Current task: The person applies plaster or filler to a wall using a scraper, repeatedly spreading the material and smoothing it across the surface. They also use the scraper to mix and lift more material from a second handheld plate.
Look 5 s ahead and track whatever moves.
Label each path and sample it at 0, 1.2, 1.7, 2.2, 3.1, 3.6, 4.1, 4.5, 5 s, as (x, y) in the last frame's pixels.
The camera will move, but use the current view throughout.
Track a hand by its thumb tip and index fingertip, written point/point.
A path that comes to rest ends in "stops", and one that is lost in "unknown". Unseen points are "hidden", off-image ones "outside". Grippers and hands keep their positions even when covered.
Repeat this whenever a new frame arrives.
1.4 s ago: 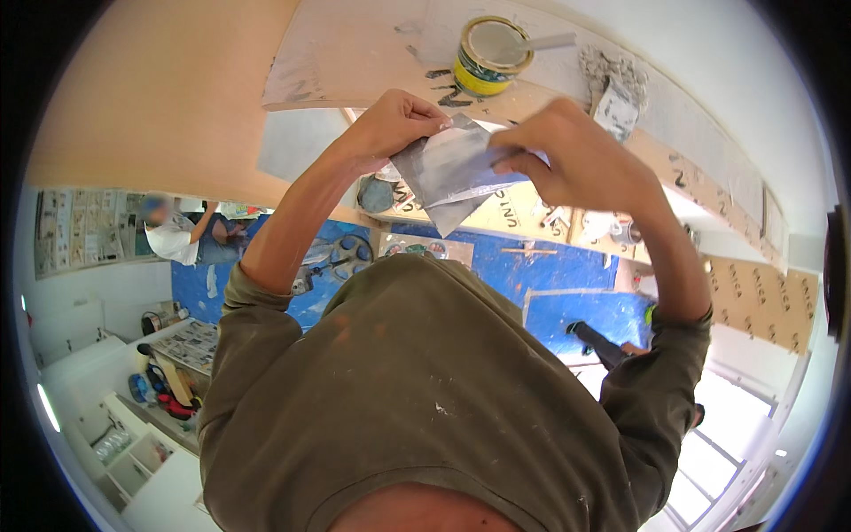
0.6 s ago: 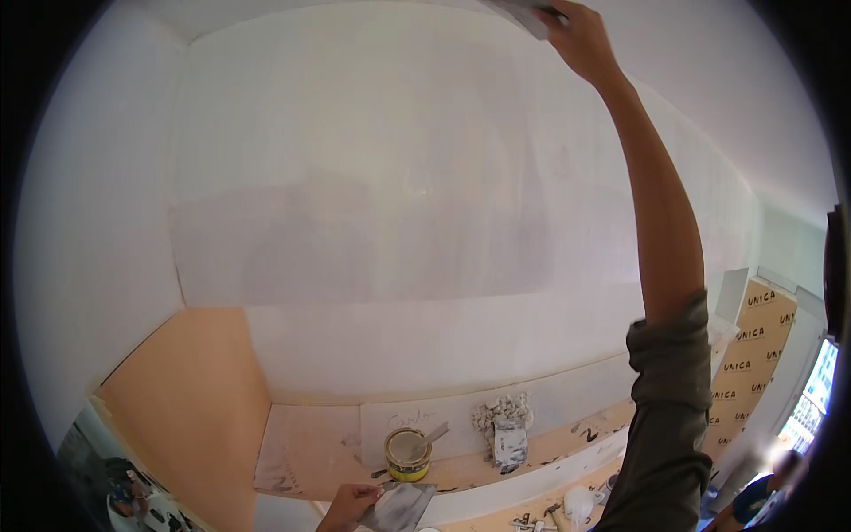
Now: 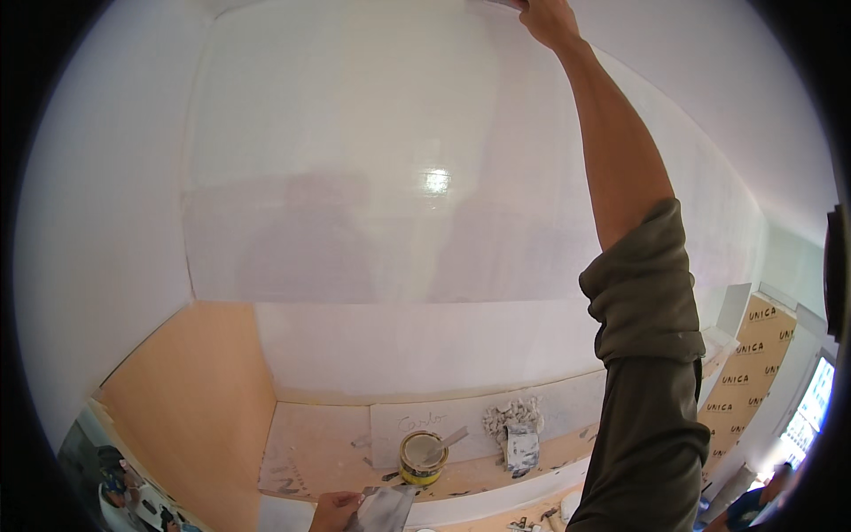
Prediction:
metal scraper blade with dark grip: (505, 4) (496, 192) (488, 253) (479, 313) (426, 327) (432, 469) (400, 510) (399, 502) (409, 499)
plaster-smeared square metal plate: (383, 511) outside outside outside outside outside outside outside outside
left hand: (359, 496)/(365, 502) (381, 515)/(386, 517) (376, 524)/(379, 523) (388, 527)/(391, 527) outside (362, 503)/(368, 504) (383, 502)/(390, 502) (384, 497)/(393, 500) (395, 495)/(401, 497)
right hand: (527, 2)/outside (520, 210)/(500, 190) (557, 120)/(538, 97) (492, 328)/(474, 304) (431, 344)/(419, 319) (444, 469)/(440, 456) (436, 497)/(413, 497) (430, 494)/(415, 489) (440, 490)/(425, 488)

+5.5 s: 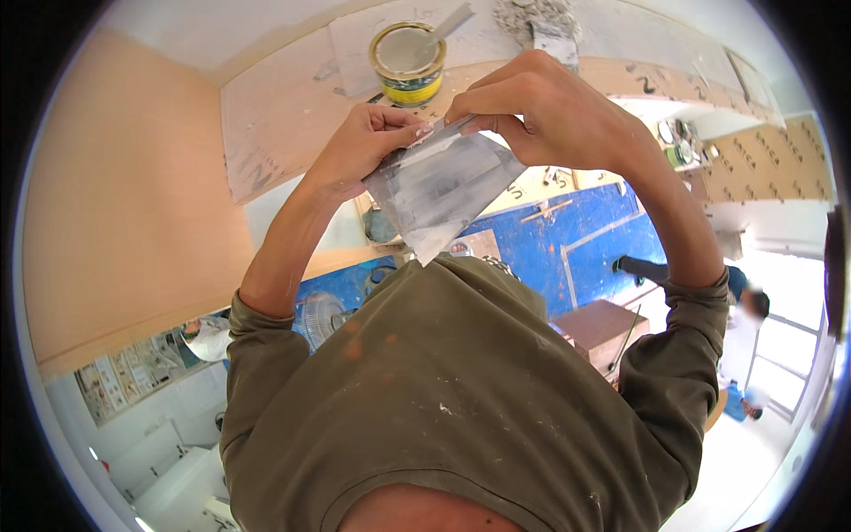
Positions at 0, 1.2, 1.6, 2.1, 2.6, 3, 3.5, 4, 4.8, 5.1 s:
metal scraper blade with dark grip: (439, 137) (628, 146) hidden hidden hidden hidden hidden hidden hidden hidden
plaster-smeared square metal plate: (440, 188) (459, 213) (414, 199) (395, 193) (405, 197) (403, 199) (403, 208) (414, 208) (431, 210) (427, 213)
left hand: (428, 132)/(433, 136) (438, 174)/(443, 175) (387, 179)/(398, 175) (363, 180)/(374, 175) (374, 176)/(385, 174) (373, 176)/(383, 177) (375, 187)/(383, 190) (387, 186)/(395, 189) (403, 186)/(410, 189) (396, 191)/(405, 194)
right hand: (483, 121)/(478, 118) (646, 151)/(636, 121) unknown

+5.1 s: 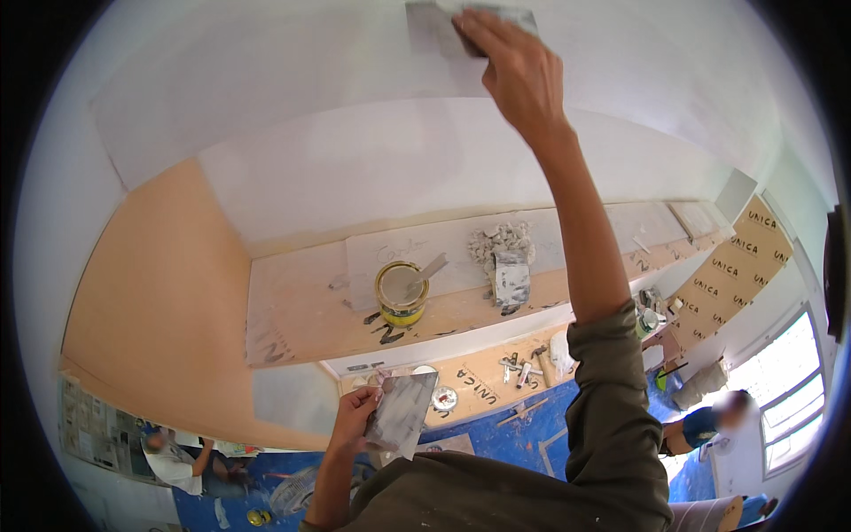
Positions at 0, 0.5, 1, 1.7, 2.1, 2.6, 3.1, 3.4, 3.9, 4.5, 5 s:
metal scraper blade with dark grip: (471, 28) (447, 102) (446, 89) (434, 121) (456, 108) (425, 127) (382, 119) (381, 157) (344, 170) (499, 70) (301, 161)
plaster-smeared square metal plate: (400, 412) (389, 415) (379, 416) (372, 418) (360, 418) (367, 409) (364, 413) (361, 413) (357, 414) stops
left hand: (378, 393)/(384, 396) (367, 396)/(374, 399) (357, 396)/(364, 399) (351, 398)/(357, 401) (338, 396)/(344, 401) (345, 388)/(351, 390) (340, 393)/(347, 395) (336, 394)/(343, 397) (335, 397)/(341, 400) (336, 395)/(342, 398) (329, 398)/(337, 400)
right hand: (503, 50)/(463, 22) (464, 115)/(437, 86) (470, 110)/(434, 74) (429, 133)/(415, 108) (482, 137)/(466, 104) (442, 148)/(422, 124) (403, 132)/(371, 109) (401, 167)/(373, 143) (360, 184)/(341, 168) (511, 109)/(505, 84) (336, 196)/(317, 162)

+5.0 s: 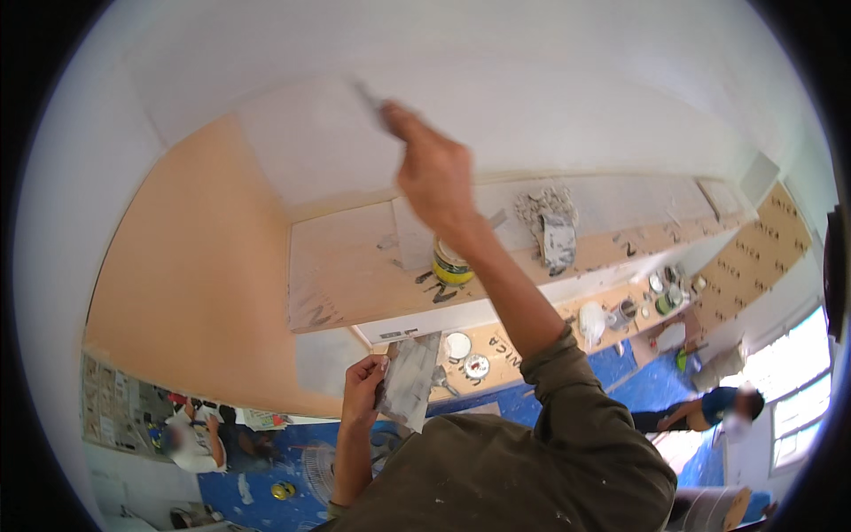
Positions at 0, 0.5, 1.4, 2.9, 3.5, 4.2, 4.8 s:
metal scraper blade with dark grip: (376, 106) (416, 109) (592, 51) outside (604, 90) outside (564, 30)
plaster-smeared square metal plate: (407, 379) (407, 383) (394, 388) (407, 384) (422, 376) (431, 374) (442, 375)
left hand: (384, 361)/(392, 362) (383, 367)/(389, 370) (373, 371)/(379, 374) (386, 368)/(393, 370) (401, 356)/(408, 358) (408, 356)/(415, 357) (421, 352)/(427, 353)
right hand: (412, 144)/(395, 108) (430, 126)/(402, 93) (586, 75)/(590, 43) (640, 2)/outside (613, 107)/(611, 96) outside (604, 68)/(587, 37)

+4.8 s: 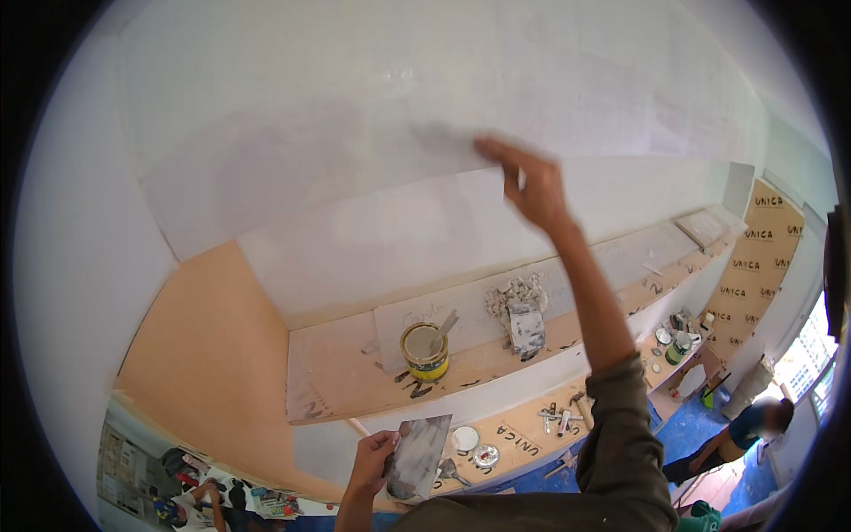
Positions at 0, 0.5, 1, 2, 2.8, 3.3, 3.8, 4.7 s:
metal scraper blade with dark grip: (465, 142) (461, 127) (500, 187) (491, 157) (551, 165) (541, 125) (460, 69) outside
plaster-smeared square metal plate: (418, 456) (422, 458) (426, 461) (436, 451) (398, 464) (404, 446) (401, 461) (402, 453)
left hand: (397, 436)/(403, 438) (401, 442)/(408, 444) (405, 443)/(412, 445) (405, 441)/(413, 440) (372, 457)/(379, 458) (378, 438)/(385, 439) stops
right hand: (510, 164)/(484, 142) (485, 134)/(457, 124) (506, 198)/(502, 190) (517, 160)/(502, 149) (569, 171)/(562, 159) (551, 139)/(543, 132) (497, 92)/(472, 63) outside

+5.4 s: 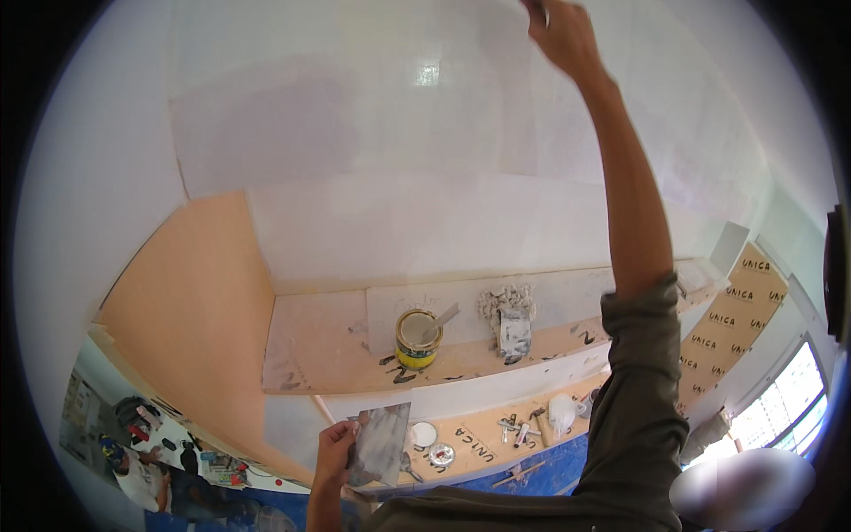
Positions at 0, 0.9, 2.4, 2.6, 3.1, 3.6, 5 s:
metal scraper blade with dark grip: (535, 8) hidden (572, 91) (519, 233) (483, 390) (502, 350) (463, 376)
plaster-smeared square metal plate: (379, 443) (384, 440) (398, 436) (398, 441) (396, 434) (377, 443) (408, 441)
left hand: (356, 426)/(363, 429) (361, 423)/(366, 425) (382, 418)/(386, 420) (379, 420)/(384, 422) (369, 413)/(373, 414) (345, 431)/(352, 431) (381, 415)/(386, 409)
right hand: (534, 7)/outside outside (582, 108)/(568, 85) (548, 230)/(534, 212) (500, 385)/(493, 374) (517, 354)/(513, 339) (469, 368)/(468, 343)

